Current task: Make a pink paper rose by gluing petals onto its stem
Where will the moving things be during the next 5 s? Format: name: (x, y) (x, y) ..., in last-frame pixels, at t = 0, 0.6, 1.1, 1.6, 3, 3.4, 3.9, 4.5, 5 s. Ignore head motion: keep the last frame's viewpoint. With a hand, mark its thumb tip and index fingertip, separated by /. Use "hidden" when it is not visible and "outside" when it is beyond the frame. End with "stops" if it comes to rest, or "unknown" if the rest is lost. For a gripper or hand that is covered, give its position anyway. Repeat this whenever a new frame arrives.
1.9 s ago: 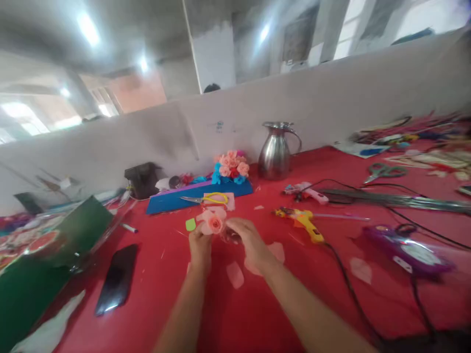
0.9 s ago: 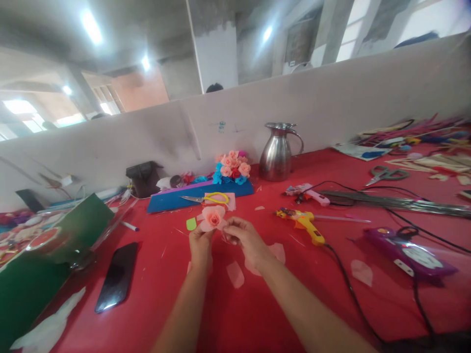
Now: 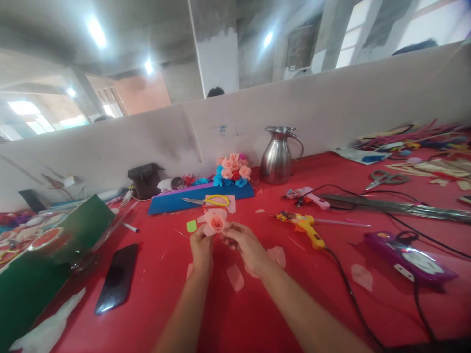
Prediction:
left hand: (219, 228)/(218, 226) (218, 229)/(218, 228) (219, 230)/(220, 228) (220, 232)/(220, 226) (222, 231)/(221, 226) (222, 228)/(222, 217) (224, 229)/(224, 218) (225, 230)/(225, 220) (227, 231)/(228, 221)
right hand: (223, 230)/(224, 233) (219, 233)/(220, 235) (217, 235)/(215, 236) (215, 241)/(212, 234) (232, 224)/(233, 225) (234, 221)/(233, 222) stops

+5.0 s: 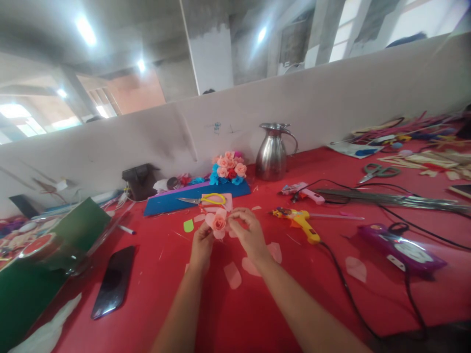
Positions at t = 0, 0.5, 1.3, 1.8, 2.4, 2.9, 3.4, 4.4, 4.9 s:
right hand: (230, 219)/(229, 222) (231, 218)/(229, 223) (232, 218)/(229, 223) (231, 219)/(230, 224) (235, 215)/(231, 219) (238, 214)/(234, 214) (228, 222)/(227, 224) stops

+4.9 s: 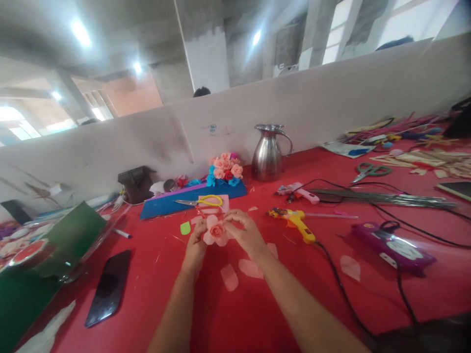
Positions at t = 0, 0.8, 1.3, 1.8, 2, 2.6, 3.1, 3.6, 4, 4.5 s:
pink paper rose: (216, 231) (214, 233) (213, 229) (212, 228) (213, 233) (216, 226) (212, 217) (210, 218) stops
left hand: (214, 234)/(216, 226) (215, 236)/(215, 225) (212, 232)/(212, 222) (212, 232)/(212, 223) (216, 235)/(217, 229) (216, 232)/(218, 224) (211, 226)/(213, 222) (211, 228)/(212, 225) (209, 229)/(209, 226) (204, 229)/(205, 227)
right hand: (224, 223)/(223, 227) (224, 222)/(224, 230) (224, 221)/(225, 228) (227, 222)/(227, 226) (229, 220)/(229, 224) (235, 214)/(232, 214) (235, 215)/(233, 215) (230, 217)/(230, 219) (221, 222)/(221, 227) (221, 223)/(225, 232)

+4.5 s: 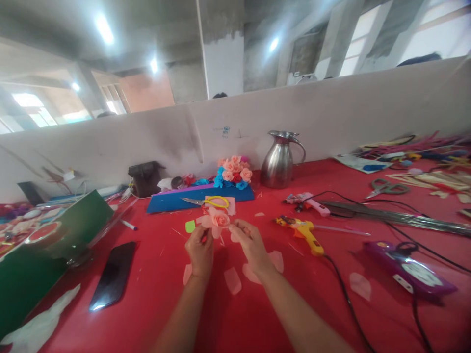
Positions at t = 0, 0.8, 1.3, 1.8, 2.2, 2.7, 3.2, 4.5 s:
right hand: (230, 225)/(234, 235) (227, 231)/(226, 234) (230, 229)/(226, 229) (230, 229)/(225, 224) (228, 229)/(223, 225) (230, 225)/(227, 230) (229, 226)/(227, 233) (226, 230)/(226, 237)

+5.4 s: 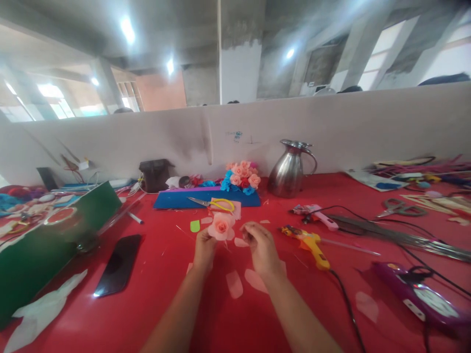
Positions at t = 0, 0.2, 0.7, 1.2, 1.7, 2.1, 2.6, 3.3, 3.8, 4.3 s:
left hand: (224, 235)/(224, 231) (223, 237)/(225, 231) (219, 232)/(221, 230) (217, 231)/(219, 229) (213, 234)/(217, 228) (218, 232)/(217, 226) stops
right hand: (247, 227)/(244, 232) (248, 226)/(245, 231) (238, 230)/(237, 238) (234, 234)/(234, 239) (233, 235)/(234, 240) (233, 237)/(234, 237) (231, 238)/(231, 239) (235, 234)/(235, 232) stops

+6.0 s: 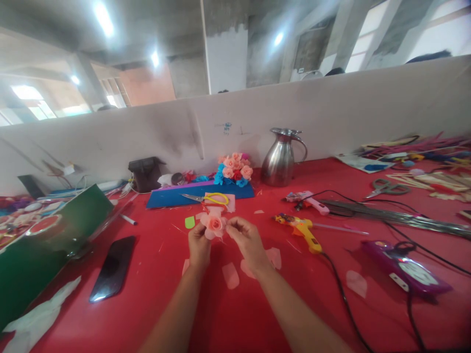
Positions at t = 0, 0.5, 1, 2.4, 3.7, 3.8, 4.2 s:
pink paper rose: (214, 225) (218, 227) (220, 227) (212, 221) (224, 228) (225, 231) (221, 228)
left hand: (218, 227)/(216, 220) (218, 232)/(219, 223) (219, 232)/(220, 224) (214, 228)/(214, 220) (223, 232)/(223, 227) stops
right hand: (227, 225)/(231, 232) (230, 223)/(230, 227) (231, 221)/(229, 227) (227, 228)/(228, 229) (226, 230)/(220, 229) stops

